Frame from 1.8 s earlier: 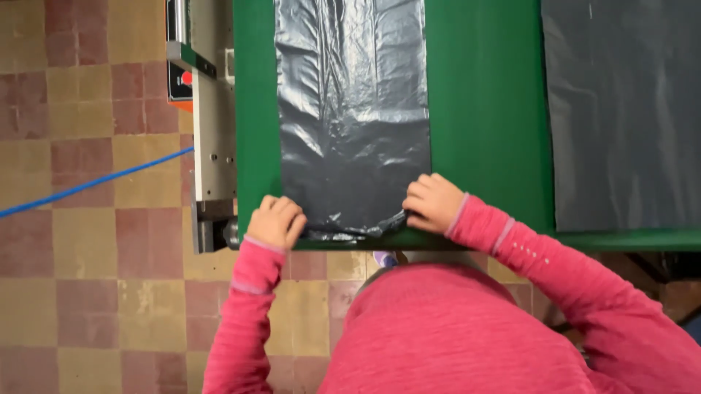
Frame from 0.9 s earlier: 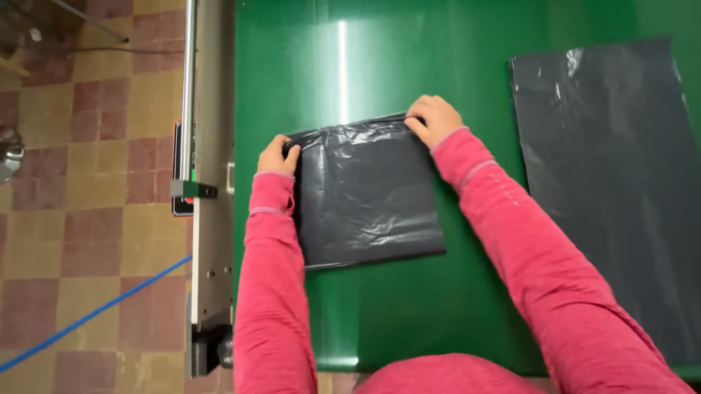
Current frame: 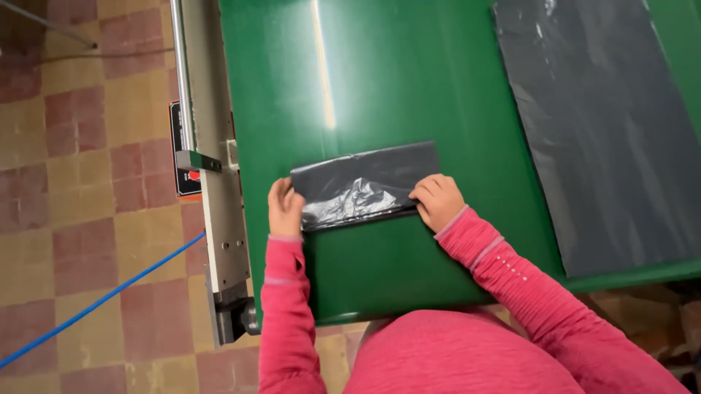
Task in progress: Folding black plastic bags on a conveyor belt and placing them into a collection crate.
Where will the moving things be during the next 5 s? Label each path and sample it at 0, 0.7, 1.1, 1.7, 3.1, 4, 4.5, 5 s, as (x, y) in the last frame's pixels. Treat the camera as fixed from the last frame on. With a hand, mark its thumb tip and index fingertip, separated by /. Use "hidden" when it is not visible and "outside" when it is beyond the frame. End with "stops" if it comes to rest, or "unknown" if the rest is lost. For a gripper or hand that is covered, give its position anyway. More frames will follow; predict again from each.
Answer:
black plastic bag: (365, 185) (389, 176) (348, 179) (348, 179) (348, 179) (348, 179) (348, 179) (356, 169)
black plastic bag: (597, 126) (597, 126) (597, 126) (573, 107) (527, 113) (564, 164) (560, 190) (348, 165)
left hand: (296, 195)/(290, 179) (367, 177)/(355, 178) (491, 243)/(487, 212) (515, 245)/(508, 240) (437, 147)/(416, 126) (517, 160)/(517, 172) (519, 169)/(508, 165) (331, 152)/(317, 151)
right hand: (419, 203)/(414, 197) (411, 181)/(404, 182) (534, 238)/(534, 217) (619, 238)/(615, 218) (567, 145)/(566, 139) (532, 221)/(522, 212) (548, 204)/(550, 184) (375, 171)/(379, 155)

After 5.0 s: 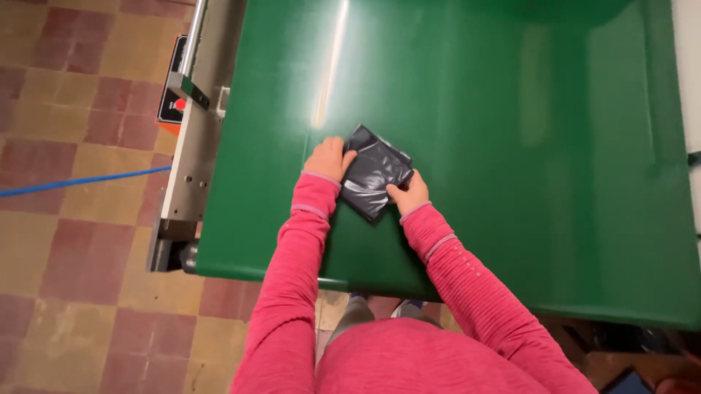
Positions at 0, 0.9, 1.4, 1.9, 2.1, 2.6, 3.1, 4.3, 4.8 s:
black plastic bag: (372, 177) (683, 348) outside hidden hidden hidden hidden hidden hidden
black plastic bag: (375, 172) (688, 347) outside hidden hidden hidden hidden hidden hidden
black plastic bag: hidden hidden hidden outside outside outside outside (394, 201) (391, 190)
left hand: (355, 153)/(341, 147) (621, 313)/(643, 298) unknown
right hand: (389, 186)/(397, 171) outside outside outside (618, 356)/(639, 341) (476, 331)/(494, 299) (419, 310)/(430, 267) (441, 147)/(449, 129) (461, 226)/(461, 219)

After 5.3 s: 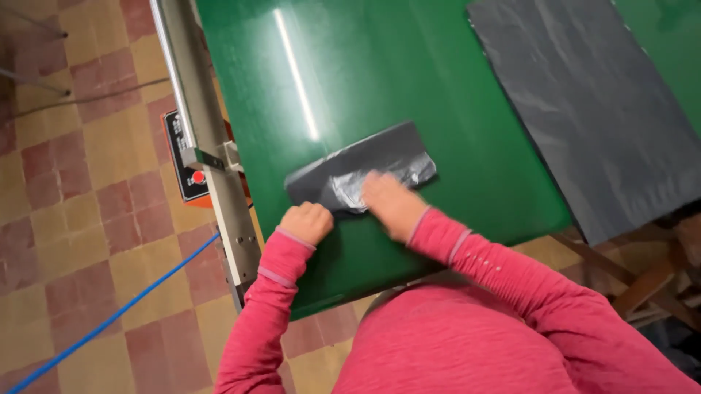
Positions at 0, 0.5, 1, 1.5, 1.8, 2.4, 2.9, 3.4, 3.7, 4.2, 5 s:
black plastic bag: (359, 170) (391, 191) (350, 182) (350, 182) (350, 182) (350, 182) (350, 182) (350, 182) (350, 182) (350, 182) (376, 208)
black plastic bag: (586, 104) (586, 104) (586, 104) (561, 90) (521, 94) (513, 104) (527, 108) (546, 141) (548, 132) (521, 162) (386, 202)
left hand: (329, 215)/(325, 211) (368, 187)/(358, 190) (532, 234)/(550, 201) (539, 176)/(537, 171) (455, 70)/(447, 67) (440, 104)/(461, 101) (491, 157)/(465, 127) (520, 139)/(516, 160) (526, 116)/(508, 119) (494, 167)/(483, 165) (380, 185)/(366, 179)
right hand: (384, 213)/(365, 193) (411, 202)/(405, 196) (586, 253)/(598, 213) (670, 153)/(658, 140) (551, 28)/(553, 19) (562, 57)/(561, 44) (587, 121)/(580, 115) (541, 190)/(530, 176) (569, 142)/(555, 137) (526, 169)/(532, 147) (404, 200)/(418, 150)

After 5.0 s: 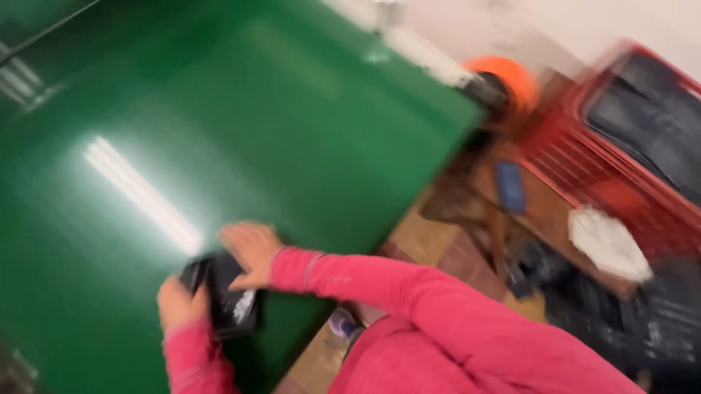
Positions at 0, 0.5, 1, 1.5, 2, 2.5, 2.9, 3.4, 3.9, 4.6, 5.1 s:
black plastic bag: (225, 298) (437, 201) (664, 187) hidden hidden hidden hidden hidden hidden hidden hidden
black plastic bag: (222, 292) (460, 195) (671, 182) (670, 175) hidden hidden hidden hidden hidden hidden hidden
black plastic bag: hidden hidden hidden hidden hidden (74, 126) (74, 126) (74, 126) (235, 280) (242, 298) (225, 302)
left hand: (210, 276)/(191, 278) (452, 211)/(455, 190) (461, 234)/(454, 211) (428, 258)/(422, 241) (354, 317)/(340, 304) (316, 353)/(302, 347) (322, 356)/(293, 346) (308, 379)/(269, 356) outside (155, 310)/(136, 314) (135, 374)/(144, 342)
right hand: (237, 283)/(227, 227) (496, 203)/(496, 200) outside (662, 163)/(680, 148) (406, 282)/(397, 256) (354, 312)/(329, 282) (357, 316)/(333, 286) (364, 325)/(332, 293) (333, 285)/(331, 282) (222, 230)/(215, 220) (281, 283)/(275, 286)

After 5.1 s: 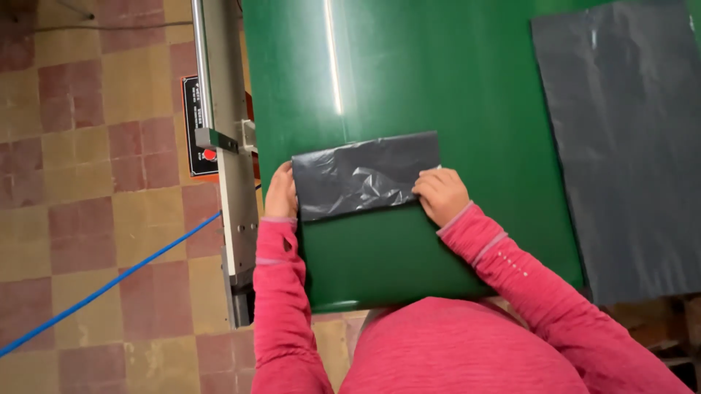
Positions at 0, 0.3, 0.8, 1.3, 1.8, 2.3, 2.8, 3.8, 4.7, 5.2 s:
black plastic bag: (366, 175) (371, 169) (380, 187) (387, 162) (387, 162) (387, 162) (387, 162) (387, 162) (387, 162) (391, 179)
black plastic bag: (624, 148) (624, 148) (624, 148) (624, 148) (590, 137) (557, 132) (570, 124) (608, 156) (398, 155) (387, 175)
left hand: (280, 176)/(292, 162) (325, 213)/(324, 202) (340, 175)/(337, 192) (454, 212)/(435, 188) (562, 262)/(576, 250) (506, 66)/(491, 64) (506, 84)/(527, 88) (590, 116)/(574, 149) (381, 146)/(365, 137) (382, 159)/(367, 152)
right hand: (419, 194)/(415, 191) (403, 204)/(389, 189) (404, 205)/(404, 200) (509, 278)/(512, 256) outside/(696, 249) (628, 49)/(634, 39) (665, 59)/(670, 45) (606, 201)/(599, 186) (415, 171)/(419, 153) (405, 181)/(418, 140)

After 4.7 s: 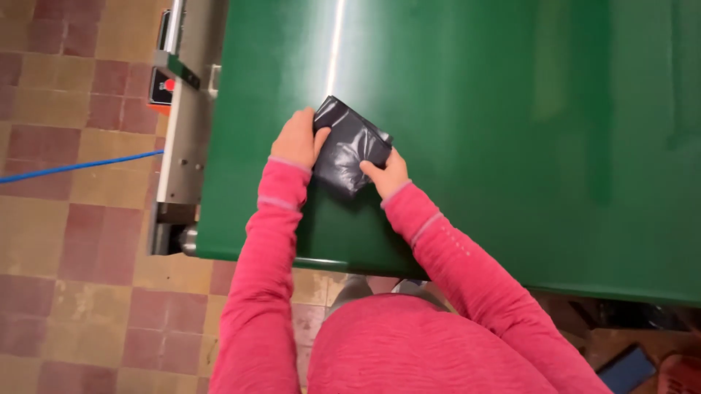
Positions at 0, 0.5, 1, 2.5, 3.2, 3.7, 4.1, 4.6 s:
black plastic bag: (348, 155) (337, 167) (686, 333) hidden hidden hidden hidden hidden
black plastic bag: (350, 146) (336, 163) (678, 325) outside hidden hidden hidden hidden
black plastic bag: hidden hidden hidden hidden (409, 11) (409, 11) (409, 11) (318, 171)
left hand: (332, 132)/(317, 120) (333, 147)/(321, 137) unknown
right hand: (365, 165)/(372, 148) (350, 171)/(370, 133) outside outside (495, 383)/(502, 357) (413, 320)/(428, 288) (377, 285)/(383, 247) (391, 281)/(388, 274)

